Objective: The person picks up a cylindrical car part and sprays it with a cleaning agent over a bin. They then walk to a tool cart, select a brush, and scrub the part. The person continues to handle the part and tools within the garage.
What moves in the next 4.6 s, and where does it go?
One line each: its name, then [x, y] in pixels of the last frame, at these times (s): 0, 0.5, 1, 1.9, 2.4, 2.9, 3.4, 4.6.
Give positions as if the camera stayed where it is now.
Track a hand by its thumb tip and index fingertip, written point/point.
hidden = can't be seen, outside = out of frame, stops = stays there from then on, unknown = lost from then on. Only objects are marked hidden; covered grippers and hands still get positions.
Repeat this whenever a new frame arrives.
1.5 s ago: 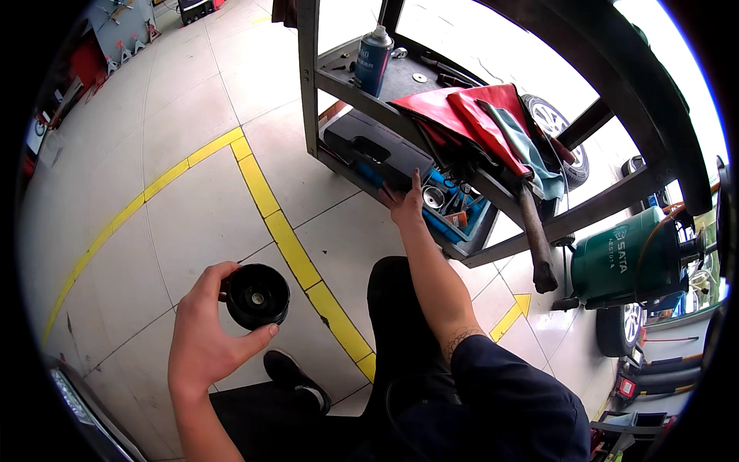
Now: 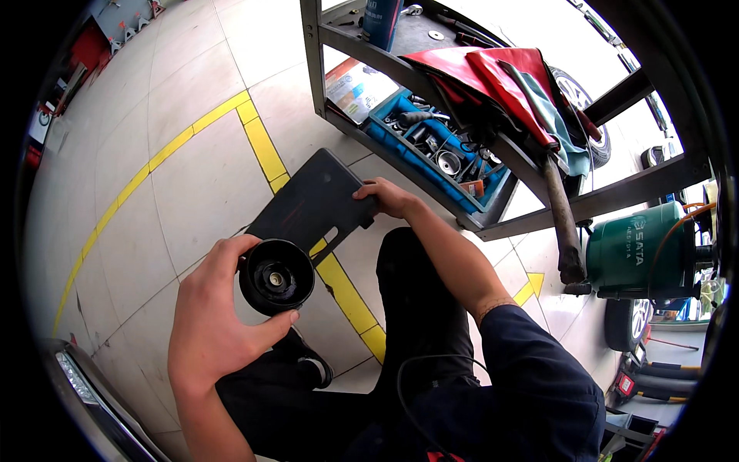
black oil filter housing cap: [276, 277] [280, 283] [301, 289] [282, 272] [275, 229] [297, 218] [314, 212] outside
black plastic tool case: [312, 208] [320, 185] [331, 196] [394, 121] [395, 108] [395, 108] [395, 108] hidden
left hand: [281, 314]/[254, 248] [286, 320]/[261, 255] [294, 328]/[274, 262] [294, 309]/[264, 247] [286, 254]/[263, 215] [290, 227]/[268, 205] [295, 236]/[287, 216] unknown
right hand: [355, 195]/[350, 196] [367, 175]/[364, 176] [368, 190]/[370, 187] [430, 148]/[426, 146] [378, 162]/[363, 160] [314, 228]/[304, 189] [333, 220]/[329, 178] outside

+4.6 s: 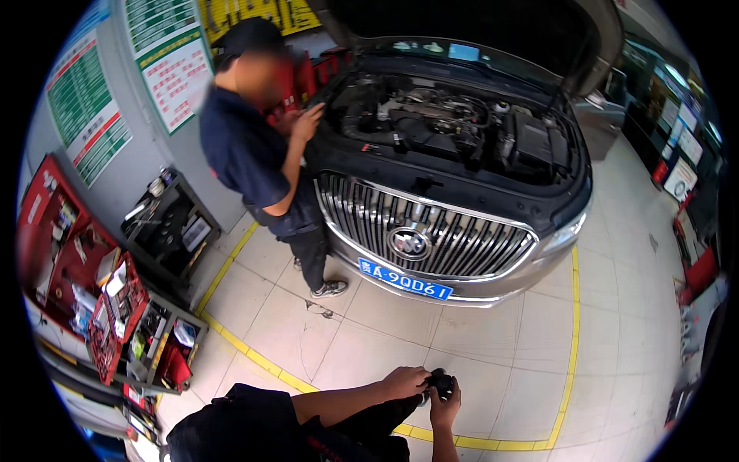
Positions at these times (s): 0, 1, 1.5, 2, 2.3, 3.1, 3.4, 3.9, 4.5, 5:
black oil filter housing cap: [440, 383] [288, 280] [239, 290] [157, 325] [146, 375] [111, 350] [96, 371] hidden hidden hidden
metal utility knife: hidden hidden hidden hidden [133, 308] [119, 321] [109, 366] [96, 417] hidden hidden
left hand: [424, 387]/[426, 379] [274, 291]/[271, 288] [230, 302]/[228, 300] [150, 335]/[163, 336] [137, 375]/[146, 380] [103, 352]/[112, 355] [91, 377]/[97, 374] unknown
right hand: [431, 391]/[452, 380] [287, 289]/[299, 271] [240, 299]/[245, 282] [156, 332]/[153, 315] [137, 325]/[144, 321] [120, 322]/[124, 323] [110, 364]/[113, 365] [94, 412]/[99, 418] unknown

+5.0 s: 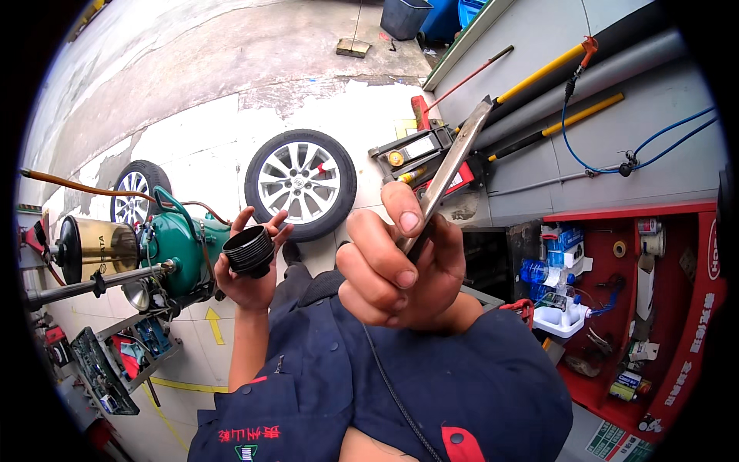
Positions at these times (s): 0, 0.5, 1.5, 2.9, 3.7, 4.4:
black oil filter housing cap: [249, 251] [224, 225] [214, 217] [240, 214] [254, 216] [249, 213]
metal utility knife: [446, 173] [375, 150] [371, 216] [293, 196] [289, 214] [284, 211]
left hand: [215, 256]/[248, 205] [191, 227]/[229, 182] [184, 214]/[224, 175] [208, 206]/[245, 175] [227, 197]/[256, 193] [227, 195]/[249, 191]
right hand: [451, 208]/[419, 228] [379, 185]/[321, 207] [353, 224]/[267, 264] [304, 229]/[297, 205] [292, 222]/[281, 205] [288, 220]/[274, 203]

